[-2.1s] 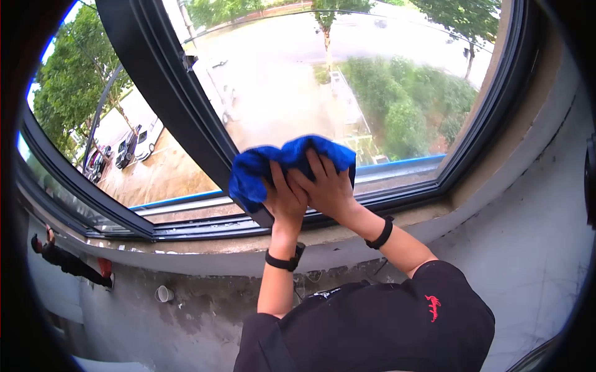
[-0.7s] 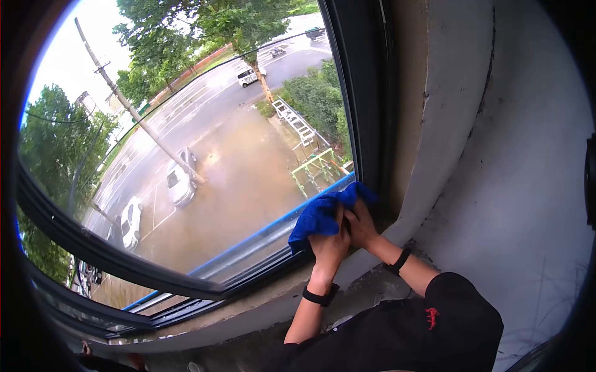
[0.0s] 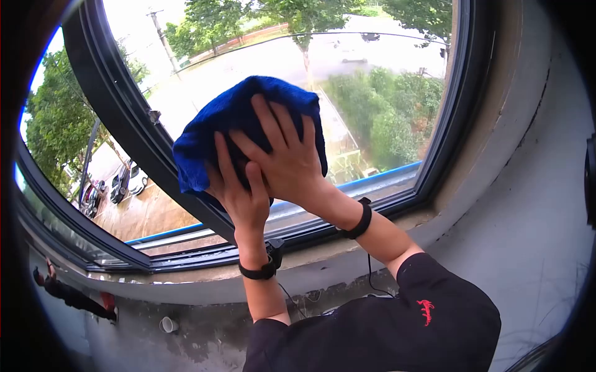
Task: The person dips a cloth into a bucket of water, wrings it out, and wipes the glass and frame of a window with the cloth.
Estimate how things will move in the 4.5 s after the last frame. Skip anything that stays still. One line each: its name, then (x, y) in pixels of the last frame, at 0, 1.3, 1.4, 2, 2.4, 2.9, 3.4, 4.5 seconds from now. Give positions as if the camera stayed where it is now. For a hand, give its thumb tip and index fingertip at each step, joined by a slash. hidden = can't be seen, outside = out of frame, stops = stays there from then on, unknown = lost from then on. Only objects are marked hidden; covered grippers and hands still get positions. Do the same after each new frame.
blue cloth: (250, 132) (412, 124) (397, 118) (258, 211) (348, 180) (404, 179) (268, 207) (399, 190)
left hand: (259, 162)/(227, 137) (428, 149)/(423, 118) (413, 146)/(406, 114) (271, 227)/(246, 214) (366, 195)/(346, 177) (412, 198)/(409, 178) (277, 221)/(249, 211) (410, 209)/(406, 194)
right hand: (248, 161)/(239, 131) (408, 140)/(416, 117) (395, 136)/(408, 111) (266, 223)/(256, 214) (356, 191)/(354, 178) (400, 192)/(406, 176) (269, 224)/(258, 210) (398, 203)/(407, 189)

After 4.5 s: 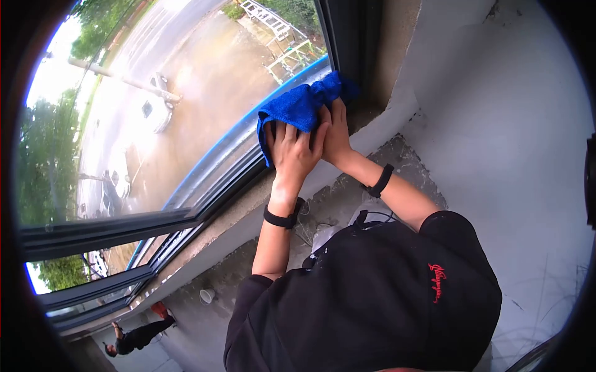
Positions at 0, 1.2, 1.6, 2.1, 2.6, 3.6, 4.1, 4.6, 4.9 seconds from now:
blue cloth: (300, 107) (187, 220) (154, 187) (241, 70) (227, 132) (184, 206) (102, 203) (184, 85) (274, 96)
left hand: (323, 128)/(309, 111) (199, 230)/(190, 223) (166, 193)/(155, 184) (251, 93)/(241, 83) (238, 156)/(223, 144) (196, 216)/(186, 214) (121, 223)/(96, 217) (194, 107)/(177, 101) (284, 109)/(276, 99)
right hand: (306, 123)/(313, 100) (193, 224)/(183, 226) (170, 193)/(154, 194) (266, 79)/(275, 47) (234, 136)/(238, 104) (194, 208)/(188, 207) (118, 191)/(100, 186) (225, 93)/(222, 62) (287, 114)/(292, 90)

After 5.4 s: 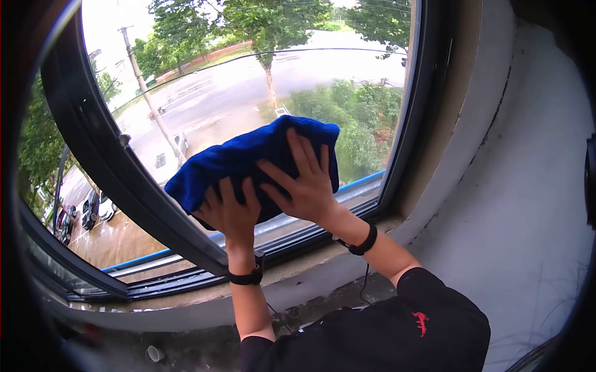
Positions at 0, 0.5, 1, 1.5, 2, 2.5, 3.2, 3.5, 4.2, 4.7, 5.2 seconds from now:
blue cloth: (256, 167) (244, 233) (300, 211) (358, 194) (238, 194) (263, 244) (359, 165) (371, 120) (382, 15) (348, 9) (228, 16)
dark-framed sliding window sash: (247, 93) (247, 93) (247, 93) (247, 93) (247, 93) (247, 93) (247, 93) (247, 93) (247, 93) (247, 93) (240, 78)
left hand: (247, 178)/(223, 170) (239, 237)/(218, 234) (302, 217)/(290, 210) (366, 210)/(360, 200) (234, 214)/(221, 206) (263, 256)/(248, 248) (368, 177)/(357, 164) (380, 133)/(363, 119) outside outside (184, 21)/outside
right hand: (267, 186)/(261, 163) (251, 245)/(245, 237) (313, 225)/(315, 213) (364, 209)/(373, 193) (233, 213)/(238, 191) (265, 256)/(260, 248) (360, 176)/(367, 164) (371, 136)/(377, 119) outside outside (183, 34)/outside

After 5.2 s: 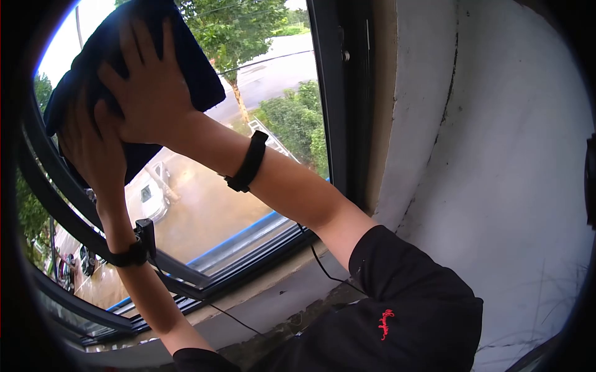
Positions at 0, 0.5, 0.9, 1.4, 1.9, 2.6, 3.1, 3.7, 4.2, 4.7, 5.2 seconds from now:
blue cloth: (130, 84) (97, 139) (175, 72) (175, 87) (79, 199) (163, 100) (152, 109) (101, 211) (219, 120) (141, 166) (107, 223)
dark-framed sliding window sash: (177, 116) (161, 126) (160, 116) (155, 169) stops
left hand: (100, 102)/(87, 83) (76, 164)/(62, 155) (161, 77)/(135, 66) (172, 80)/(148, 67) (73, 209)/(59, 203) (159, 87)/(128, 77) (137, 104)/(120, 89) (95, 224)/(83, 223) (219, 119)/(201, 109) (129, 179)/(119, 172) (106, 228)/(94, 228)
right hand: (101, 114)/(103, 67) (79, 170)/(70, 141) (162, 88)/(162, 50) (174, 82)/(176, 41) (79, 211)/(64, 189) (162, 97)/(162, 64) (139, 108)/(144, 72) (95, 231)/(85, 216) (222, 121)/(225, 94) (136, 181)/(139, 153) (105, 240)/(97, 225)

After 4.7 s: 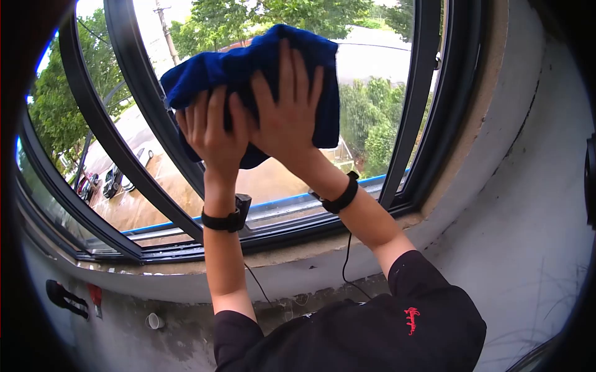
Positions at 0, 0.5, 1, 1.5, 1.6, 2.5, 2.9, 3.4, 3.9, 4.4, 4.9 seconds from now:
blue cloth: (253, 88) (176, 139) (368, 90) (232, 127) (204, 149) (364, 119) (265, 130) (207, 175) (361, 130) (221, 166) (241, 174)
left hand: (233, 97)/(224, 86) (171, 144)/(155, 141) (374, 96)/(369, 82) (211, 138)/(199, 130) (184, 162)/(171, 156) (371, 122)/(362, 109) (250, 134)/(237, 125) (198, 180)/(186, 178) (360, 137)/(359, 126) (209, 176)/(200, 172) (233, 179)/(220, 175)
right hand: (241, 101)/(256, 74) (167, 155)/(164, 136) (369, 98)/(385, 82) (219, 141)/(226, 116) (191, 167)/(191, 146) (365, 127)/(379, 114) (258, 137)/(268, 118) (204, 189)/(195, 178) (356, 136)/(376, 120) (214, 181)/(217, 165) (243, 187)/(238, 178)

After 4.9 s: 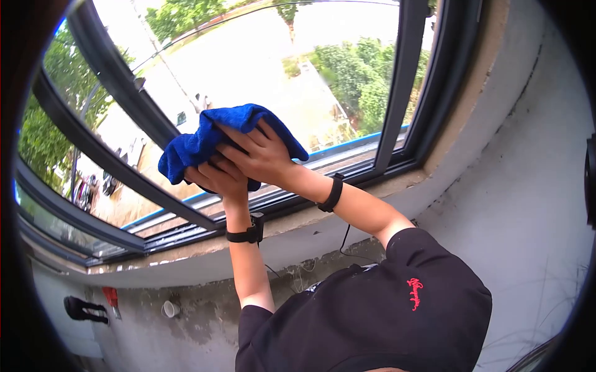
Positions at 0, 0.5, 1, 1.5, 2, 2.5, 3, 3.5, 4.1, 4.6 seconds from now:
blue cloth: (228, 144) (361, 107) (218, 172) (283, 140) (337, 141) (223, 202) (316, 153) (307, 155) (246, 199) (362, 164)
left hand: (220, 151)/(205, 149) (357, 115)/(353, 106) (213, 176)/(194, 180) (277, 145)/(260, 141) (329, 153)/(325, 144) (213, 208)/(198, 205) (315, 156)/(302, 144) (297, 165)/(291, 157) (237, 210)/(229, 207) (358, 179)/(360, 164)
right hand: (231, 158)/(225, 149) (353, 117)/(368, 103) (219, 187)/(211, 180) (286, 153)/(286, 142) (334, 149)/(343, 134) (225, 214)/(219, 209) (325, 159)/(328, 156) (305, 165)/(308, 149) (259, 207)/(246, 204) (365, 176)/(363, 163)

